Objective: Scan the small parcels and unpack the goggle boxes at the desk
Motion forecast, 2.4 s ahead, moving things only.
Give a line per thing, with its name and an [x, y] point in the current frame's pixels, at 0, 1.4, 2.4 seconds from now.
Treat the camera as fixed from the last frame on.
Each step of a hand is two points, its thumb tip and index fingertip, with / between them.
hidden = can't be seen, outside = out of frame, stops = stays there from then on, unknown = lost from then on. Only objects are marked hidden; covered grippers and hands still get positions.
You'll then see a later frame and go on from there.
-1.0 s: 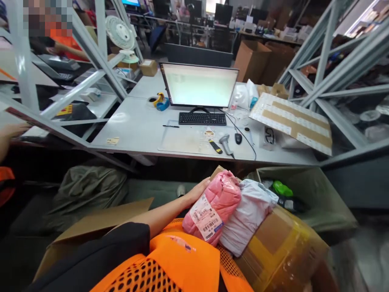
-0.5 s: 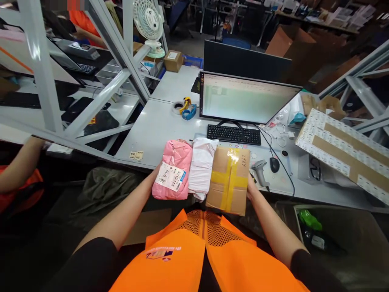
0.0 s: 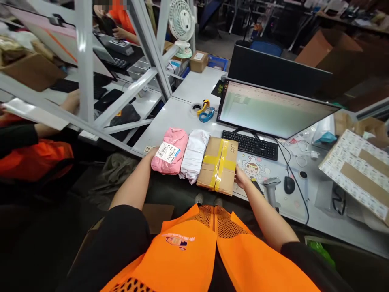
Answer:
pink plastic parcel: [170, 152] [170, 158] [243, 170]
white plastic parcel: [194, 155] [212, 154] [212, 154]
cardboard box with yellow tape: [218, 165] [207, 161] [203, 158]
left hand: [167, 140]/[167, 144] [173, 173]/[149, 153] [241, 185]/[234, 167]
right hand: [234, 160]/[227, 164] [225, 166]/[219, 163] [265, 187]/[276, 184]

